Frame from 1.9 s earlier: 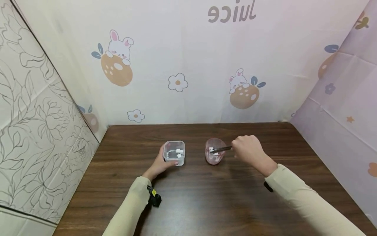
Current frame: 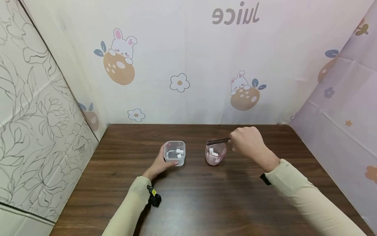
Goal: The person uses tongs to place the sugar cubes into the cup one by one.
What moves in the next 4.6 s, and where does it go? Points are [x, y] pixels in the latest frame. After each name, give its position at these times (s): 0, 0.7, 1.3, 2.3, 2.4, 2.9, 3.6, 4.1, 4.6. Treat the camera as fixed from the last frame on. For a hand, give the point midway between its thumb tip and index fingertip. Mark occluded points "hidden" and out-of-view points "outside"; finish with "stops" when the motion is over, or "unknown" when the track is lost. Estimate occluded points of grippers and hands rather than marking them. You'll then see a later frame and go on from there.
metal tongs: [220, 141] [192, 145] [183, 148] [180, 152] [180, 152] [179, 151] [179, 150] [182, 147] [188, 144]
right hand: [241, 144] [212, 146] [200, 145] [195, 146] [194, 146] [193, 145] [193, 145] [201, 144] [211, 144]

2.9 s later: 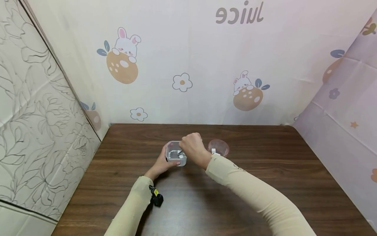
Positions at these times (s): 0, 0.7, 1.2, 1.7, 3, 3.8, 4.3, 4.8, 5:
metal tongs: [181, 151] [181, 150] [185, 147] [190, 145] [227, 145] [225, 151] stops
white sugar cube: hidden [177, 151] [177, 149] [179, 146] [214, 144] [217, 154] hidden hidden hidden
right hand: [195, 145] [195, 145] [203, 145] [213, 144] [249, 149] [246, 152] [243, 150] [244, 151] [246, 150]

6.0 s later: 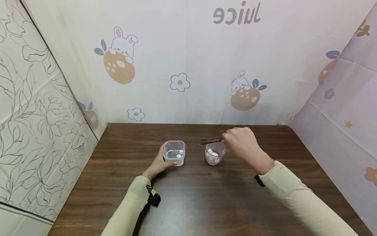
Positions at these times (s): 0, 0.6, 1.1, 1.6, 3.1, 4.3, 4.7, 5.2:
metal tongs: [213, 140] [195, 143] [186, 148] [183, 152] [180, 154] [191, 139] [202, 135] [218, 136]
white sugar cube: [178, 156] [178, 156] [178, 156] hidden hidden [181, 142] [190, 137] [206, 137]
right hand: [238, 142] [218, 143] [205, 145] [198, 146] [193, 147] [212, 138] [225, 136] [240, 139]

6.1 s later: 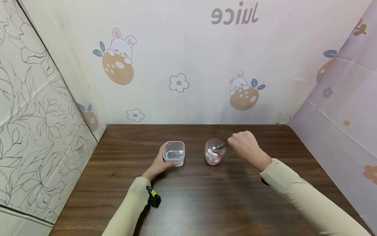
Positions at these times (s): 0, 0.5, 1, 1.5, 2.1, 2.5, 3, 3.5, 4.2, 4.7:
metal tongs: [223, 146] [223, 147] [223, 143] [213, 139] [200, 139] [193, 139] [186, 144] [181, 148] [179, 152] [179, 154]
right hand: [245, 146] [244, 146] [247, 144] [237, 139] [224, 139] [215, 138] [202, 139] [195, 141] [191, 143] [190, 144]

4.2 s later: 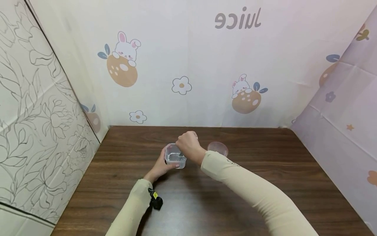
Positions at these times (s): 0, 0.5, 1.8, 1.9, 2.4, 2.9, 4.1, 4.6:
metal tongs: [181, 154] [181, 156] [183, 148] [184, 147] [192, 143] [203, 139] [227, 151] [226, 155]
white sugar cube: hidden hidden [178, 150] [178, 149] [183, 146] [193, 141] [215, 153] [216, 156]
right hand: [193, 145] [192, 146] [202, 145] [203, 145] [214, 142] [226, 142] [250, 154] [247, 155]

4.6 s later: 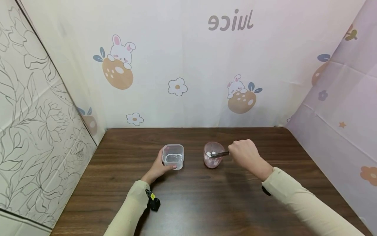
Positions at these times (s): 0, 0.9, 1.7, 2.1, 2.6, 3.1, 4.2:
metal tongs: [222, 154] [221, 153] [223, 149] [212, 161] [204, 174] [202, 179] [202, 182]
right hand: [242, 154] [240, 155] [242, 153] [229, 163] [219, 175] [216, 180] [217, 184]

